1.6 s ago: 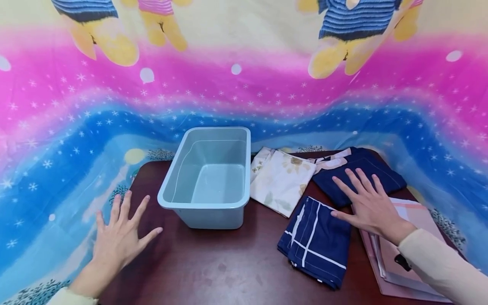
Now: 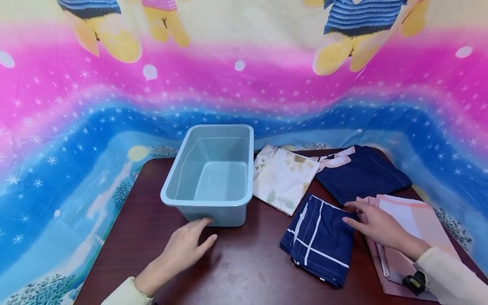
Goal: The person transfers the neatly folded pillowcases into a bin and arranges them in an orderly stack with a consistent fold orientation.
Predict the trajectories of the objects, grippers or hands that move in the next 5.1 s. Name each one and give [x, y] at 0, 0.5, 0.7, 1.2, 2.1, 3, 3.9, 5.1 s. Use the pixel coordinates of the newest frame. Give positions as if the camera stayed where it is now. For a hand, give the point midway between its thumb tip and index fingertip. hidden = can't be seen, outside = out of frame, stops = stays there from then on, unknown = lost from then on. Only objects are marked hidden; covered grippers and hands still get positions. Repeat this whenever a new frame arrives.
left hand: [216, 230] [239, 233] [249, 233] [264, 230] [295, 224] [301, 226] [306, 235] [306, 237]
right hand: [345, 213] [349, 214] [352, 214] [352, 216] [354, 232] [346, 233] [348, 237] [355, 227]

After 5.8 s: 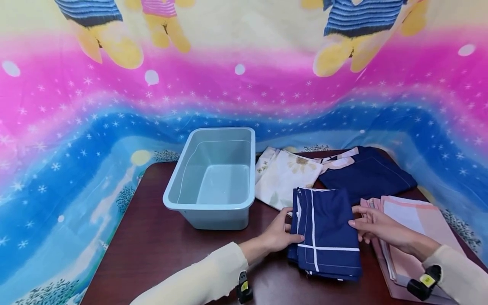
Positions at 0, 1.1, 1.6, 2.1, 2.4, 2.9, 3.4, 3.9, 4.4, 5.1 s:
navy pillowcase with white stripes: [325, 233] [316, 214] [311, 208] [305, 202] [296, 196] [280, 188] [265, 183] [255, 178] [246, 173] [235, 169]
left hand: [305, 225] [295, 205] [289, 199] [283, 190] [275, 184] [259, 176] [246, 171] [235, 166] [226, 162] [216, 160]
right hand: [352, 215] [344, 198] [339, 190] [332, 182] [323, 177] [306, 171] [294, 167] [283, 162] [275, 159] [262, 154]

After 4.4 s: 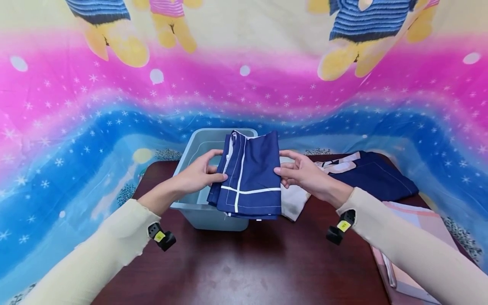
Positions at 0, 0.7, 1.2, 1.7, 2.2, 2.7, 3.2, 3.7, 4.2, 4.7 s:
navy pillowcase with white stripes: [248, 175] [237, 170] [227, 167] [222, 166] [219, 167] [215, 168] [214, 168] [216, 170] [218, 172] [220, 174]
left hand: [228, 163] [218, 160] [211, 157] [205, 155] [204, 158] [202, 159] [202, 160] [204, 163] [207, 165] [209, 167]
right hand: [277, 161] [265, 156] [255, 152] [251, 152] [246, 152] [240, 153] [238, 154] [237, 156] stops

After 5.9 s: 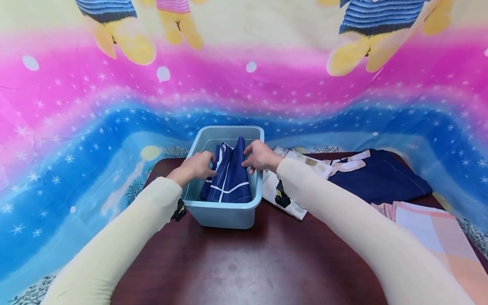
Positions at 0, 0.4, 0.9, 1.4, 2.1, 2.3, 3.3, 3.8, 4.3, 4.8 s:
navy pillowcase with white stripes: [228, 174] [230, 175] [233, 185] stops
left hand: [217, 169] [217, 169] [221, 167] [227, 165] [237, 166] [238, 166] [246, 166] [258, 164] [271, 160] [286, 165]
right hand: [244, 159] [244, 159] [242, 154] [253, 153] [266, 154] [269, 155] [289, 158] [302, 157] [308, 157] [310, 158]

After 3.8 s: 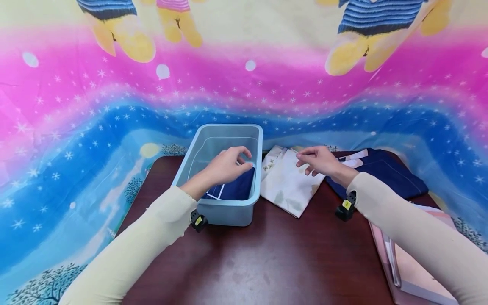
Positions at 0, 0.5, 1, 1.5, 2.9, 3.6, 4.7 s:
white floral pillowcase: [291, 180] [291, 180] [291, 180] [291, 180] [291, 180] [291, 175] [306, 186]
left hand: [256, 162] [269, 158] [284, 163] [299, 175] [306, 208] [309, 217] [298, 207]
right hand: [300, 156] [306, 156] [308, 157] [310, 157] [320, 187] [312, 184] [333, 186]

